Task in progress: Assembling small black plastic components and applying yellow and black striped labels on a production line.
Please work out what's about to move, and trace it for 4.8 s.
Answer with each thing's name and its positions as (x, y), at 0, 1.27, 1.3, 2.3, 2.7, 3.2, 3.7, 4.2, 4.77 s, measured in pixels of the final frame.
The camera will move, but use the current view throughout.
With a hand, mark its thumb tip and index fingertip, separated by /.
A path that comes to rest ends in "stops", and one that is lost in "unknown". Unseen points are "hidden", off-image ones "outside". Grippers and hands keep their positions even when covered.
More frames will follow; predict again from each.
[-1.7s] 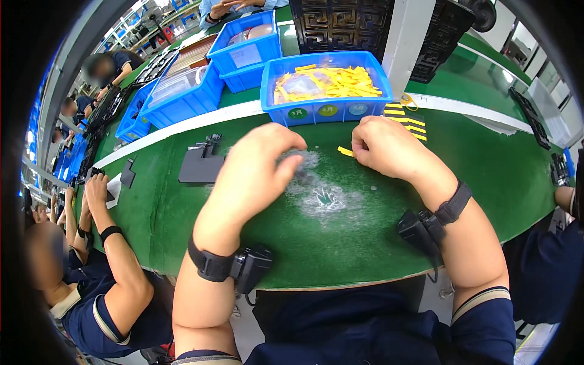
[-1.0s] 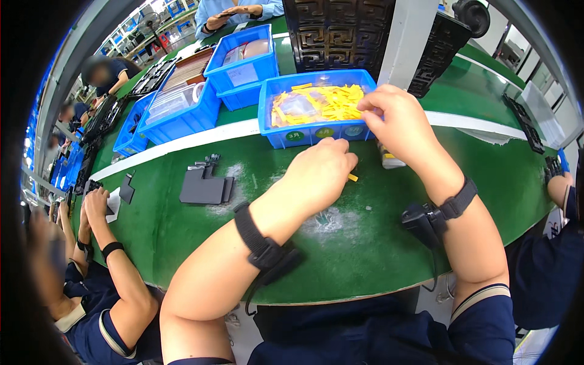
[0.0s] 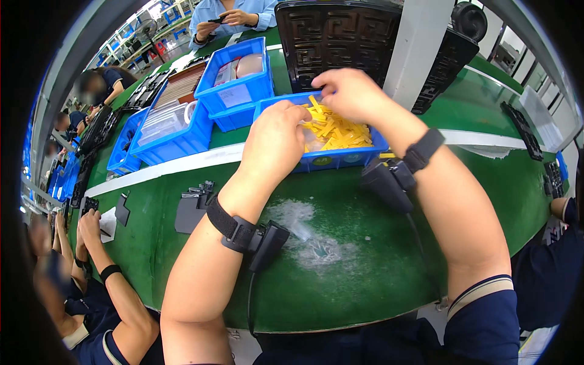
stack of black L-shaped components: hidden (549, 183) (549, 184) (469, 216) (344, 288) (349, 295) (330, 296) (324, 300) (324, 300)
yellow and black striped label sheet: (389, 171) (389, 171) (389, 171) (389, 171) (389, 171) (389, 164) (391, 152) (402, 132) (339, 176)
left hand: (298, 129)/(302, 120) (274, 123)/(283, 108) (269, 119)/(277, 105) (372, 280)/(387, 242) (329, 292)/(330, 249) (344, 284)/(350, 245) (324, 272)/(308, 251) (320, 216)/(319, 207) (311, 208)/(307, 191)
right hand: (326, 98)/(317, 85) (536, 181)/(536, 181) (538, 182)/(538, 184) (465, 237)/(465, 210) (356, 284)/(351, 253) (393, 170)/(404, 158) (396, 156)/(405, 155) (402, 136)/(407, 143) (334, 190)/(339, 194)

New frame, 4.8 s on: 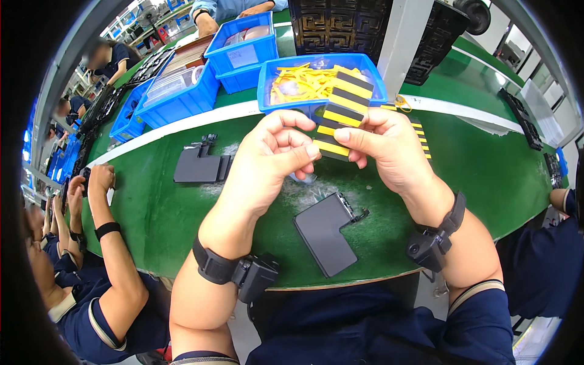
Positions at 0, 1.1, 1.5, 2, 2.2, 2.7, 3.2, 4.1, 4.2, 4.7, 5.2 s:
yellow and black striped label sheet: (342, 114) (369, 134) (357, 140) (363, 156) (356, 155) (333, 176) (351, 173) (367, 132) (358, 140) (361, 101) (373, 93)
black L-shaped component: hidden (329, 192) (334, 189) (335, 188) (335, 189) (336, 181) (322, 169) (331, 167) (324, 165) (324, 168) (336, 169)
left hand: (315, 146)/(311, 131) (329, 180)/(323, 153) (327, 163)/(328, 148) (326, 165)/(326, 147) (328, 166)/(328, 149) (320, 158)/(319, 139) (317, 153)/(317, 126) (323, 159)/(317, 132) (315, 158)/(309, 132) (310, 150)/(306, 129) (316, 152)/(314, 128)
right hand: (338, 129)/(343, 136) (350, 142)/(350, 128) (350, 148)/(344, 134) (348, 150)/(344, 138) (341, 156)/(346, 142) (359, 147)/(350, 140) (351, 154)/(350, 147) (346, 143)/(353, 134) (344, 145)/(350, 137) (362, 125)/(372, 67) (358, 123)/(356, 114)

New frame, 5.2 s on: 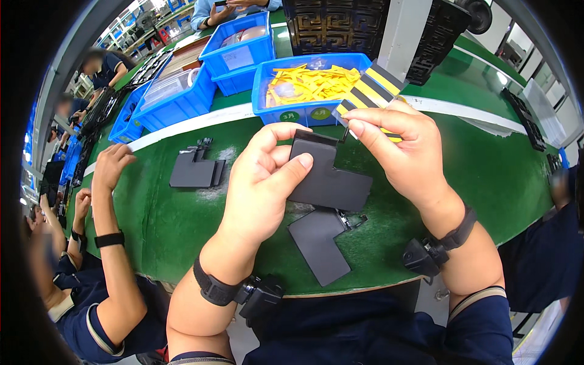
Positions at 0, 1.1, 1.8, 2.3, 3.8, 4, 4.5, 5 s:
yellow and black striped label sheet: (370, 94) (333, 121) (350, 116) (352, 146) (376, 112) (331, 182) (335, 120) (353, 133)
black L-shaped component: (328, 176) (209, 169) stops
black L-shaped component: hidden hidden (335, 239) (329, 200) (329, 189) (306, 173) (325, 175) (326, 175)
left hand: (309, 157)/(308, 131) (301, 153)/(302, 125) (338, 266)/(335, 190) (319, 170)/(318, 156) (316, 171)/(313, 144) (302, 156)/(305, 136) (310, 154)/(309, 126) (317, 163)/(312, 138)
right hand: (354, 126)/(352, 117) (335, 151)/(345, 87) (349, 133)/(349, 114) (346, 153)/(341, 139) (368, 132)/(368, 119) (338, 170)/(339, 157) (356, 139)/(357, 127) (344, 149)/(351, 141)

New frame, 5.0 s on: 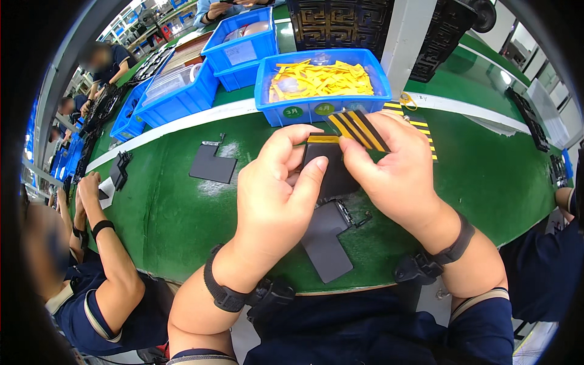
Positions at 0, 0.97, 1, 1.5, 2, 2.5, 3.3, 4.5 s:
yellow and black striped label sheet: (358, 130) (374, 87) (374, 88) (372, 92) (354, 107) (341, 122) (358, 119) (347, 146)
black L-shaped component: (330, 172) (318, 164) (318, 165) (333, 173) (330, 172) (212, 166) stops
left hand: (321, 160)/(317, 134) (304, 148)/(303, 129) (305, 148)/(304, 130) (313, 155)/(314, 130) (311, 152)/(311, 131) (211, 117)/(204, 105) (293, 167)/(290, 157) (323, 165)/(326, 155)
right hand: (349, 146)/(356, 138) (369, 86)/(371, 80) (371, 87)/(373, 81) (361, 122)/(356, 109) (353, 125)/(344, 118) (349, 134)/(356, 78) (361, 120)/(360, 107) (350, 149)/(342, 136)

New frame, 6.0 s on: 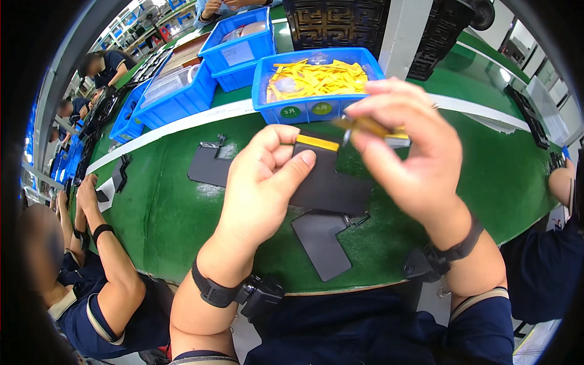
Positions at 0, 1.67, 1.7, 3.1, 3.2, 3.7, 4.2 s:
yellow and black striped label sheet: (363, 126) (362, 98) (355, 91) (323, 152) (322, 151) (339, 122) (329, 149)
black L-shaped component: (328, 181) (323, 168) (323, 168) (207, 167) stops
black L-shaped component: hidden hidden hidden hidden hidden (339, 240) (327, 196)
left hand: (310, 152)/(310, 136) (304, 146)/(306, 129) (305, 146)/(308, 129) (308, 158)/(308, 139) (307, 158)/(306, 141) (343, 270)/(338, 197) (316, 164)/(313, 155)
right hand: (365, 137)/(366, 127) (358, 111)/(353, 91) (354, 117)/(348, 98) (332, 145)/(327, 126) (336, 140)/(335, 130) (350, 124)/(351, 114) (345, 145)/(337, 133)

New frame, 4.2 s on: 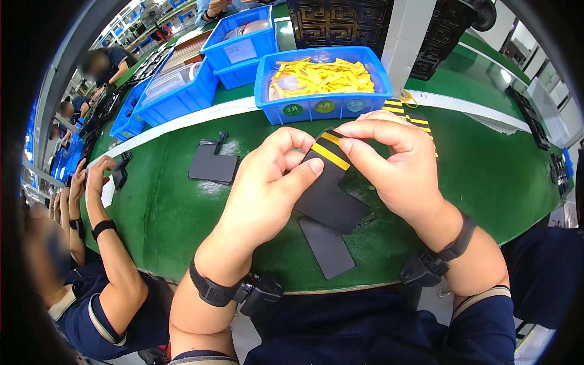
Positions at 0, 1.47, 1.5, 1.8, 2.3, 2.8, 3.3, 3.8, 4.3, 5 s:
yellow and black striped label sheet: (332, 147) (317, 146) (317, 146) (318, 151) (335, 120) (340, 128) (369, 83) (362, 97) (352, 115) (343, 131)
black L-shaped component: (329, 194) (325, 184) (325, 184) (316, 178) (330, 169) (329, 167) (321, 165) (329, 168) (229, 146) (206, 161)
left hand: (319, 162)/(316, 153) (312, 156)/(312, 140) (312, 156)/(312, 141) (308, 147)/(308, 131) (315, 148)/(313, 120) (321, 156)/(313, 130) (303, 145)/(302, 126) (308, 146)/(309, 125) (206, 117)/(214, 103) (293, 160)/(288, 149)
right hand: (349, 143)/(341, 131) (349, 145)/(352, 133) (351, 145)/(353, 133) (340, 163)/(336, 159) (360, 136)/(363, 123) (345, 141)/(353, 134) (364, 103)/(355, 82) (354, 121)/(345, 113) (361, 119)/(346, 92) (353, 126)/(350, 122)

